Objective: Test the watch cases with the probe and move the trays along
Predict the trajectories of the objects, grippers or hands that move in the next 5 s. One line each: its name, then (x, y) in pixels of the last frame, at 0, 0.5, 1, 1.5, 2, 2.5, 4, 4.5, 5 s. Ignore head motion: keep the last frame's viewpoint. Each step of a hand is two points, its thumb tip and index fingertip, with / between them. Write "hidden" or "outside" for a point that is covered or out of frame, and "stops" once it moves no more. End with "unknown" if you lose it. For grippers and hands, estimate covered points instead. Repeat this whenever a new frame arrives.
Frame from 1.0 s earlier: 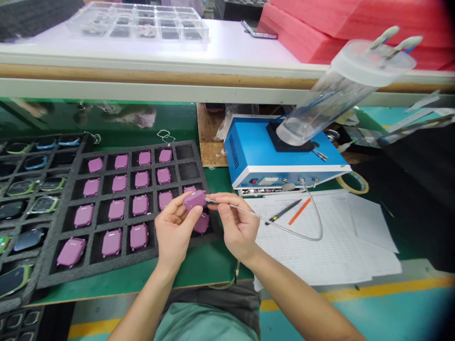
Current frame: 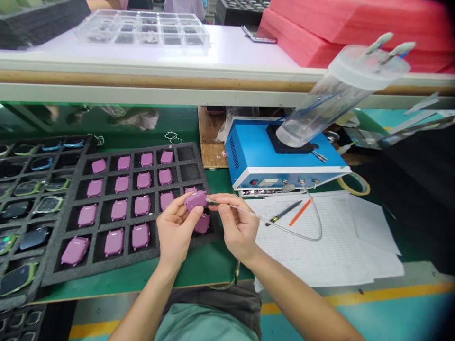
purple watch case: (196, 200) (183, 172) (192, 175) stops
purple watch case: hidden hidden hidden outside outside (189, 199) (203, 207) stops
test probe with clear tube: (218, 202) (222, 204) (218, 210) (214, 219) (214, 220) (220, 203) (215, 207) stops
left hand: (203, 205)/(193, 192) (186, 178)/(188, 167) (139, 194)/(142, 179) outside outside (192, 206)/(181, 197) (202, 212)/(204, 200) stops
right hand: (221, 206)/(214, 202) (229, 208)/(222, 206) (225, 211)/(219, 208) (208, 220)/(214, 216) (210, 220)/(216, 216) (226, 206)/(220, 202) (222, 209)/(214, 207) stops

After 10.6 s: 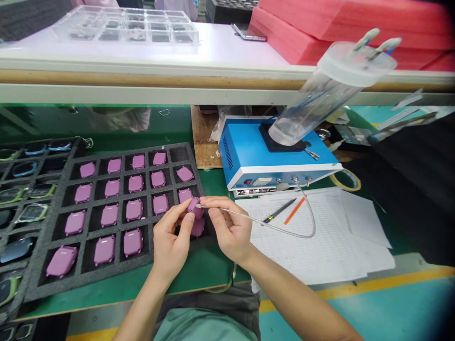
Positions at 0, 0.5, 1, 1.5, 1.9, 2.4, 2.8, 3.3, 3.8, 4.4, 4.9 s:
purple watch case: (196, 207) (195, 208) (174, 158) (180, 156) (179, 162) stops
purple watch case: (161, 204) (161, 204) (161, 204) (161, 204) (161, 204) (161, 204) (161, 204) (161, 204) (159, 219) (153, 214) (148, 226)
test probe with clear tube: (208, 207) (207, 207) (237, 286) (194, 278) stops
black foam tray of purple cases: (129, 207) (129, 207) (129, 207) (129, 207) (129, 207) (129, 207) (133, 217) (131, 218) (125, 207) stops
left hand: (193, 213)/(193, 201) (194, 212)/(193, 200) (168, 154)/(176, 149) (181, 160)/(189, 156) (126, 188)/(137, 175) (108, 193)/(110, 174) (77, 246)/(91, 231) (65, 297)/(61, 282) (167, 308)/(174, 315) outside/(80, 321) (57, 285)/(67, 266)
right hand: (211, 210)/(204, 207) (210, 209)/(202, 207) (255, 288)/(236, 278) (261, 295)/(244, 274) (172, 194)/(175, 174) (181, 196)/(183, 177) (195, 225)/(199, 216) (198, 246)/(191, 236) (168, 215)/(175, 209) (166, 210)/(159, 198) (161, 219)/(155, 214)

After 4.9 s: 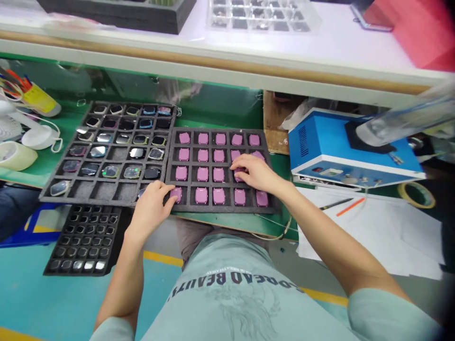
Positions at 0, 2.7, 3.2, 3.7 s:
purple watch case: (239, 174) (319, 108) stops
left hand: (175, 194)/(175, 188) (190, 155)/(176, 151) (421, 159)/(377, 158) (268, 240)/(252, 247)

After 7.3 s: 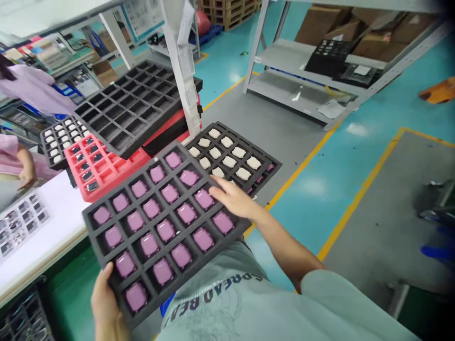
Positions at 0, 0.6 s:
purple watch case: (188, 177) (226, 140)
purple watch case: (173, 159) (213, 130)
purple watch case: (187, 213) (227, 163)
black foam tray of purple cases: (162, 223) (215, 168)
right hand: (206, 189)/(199, 178) (240, 143)/(233, 146)

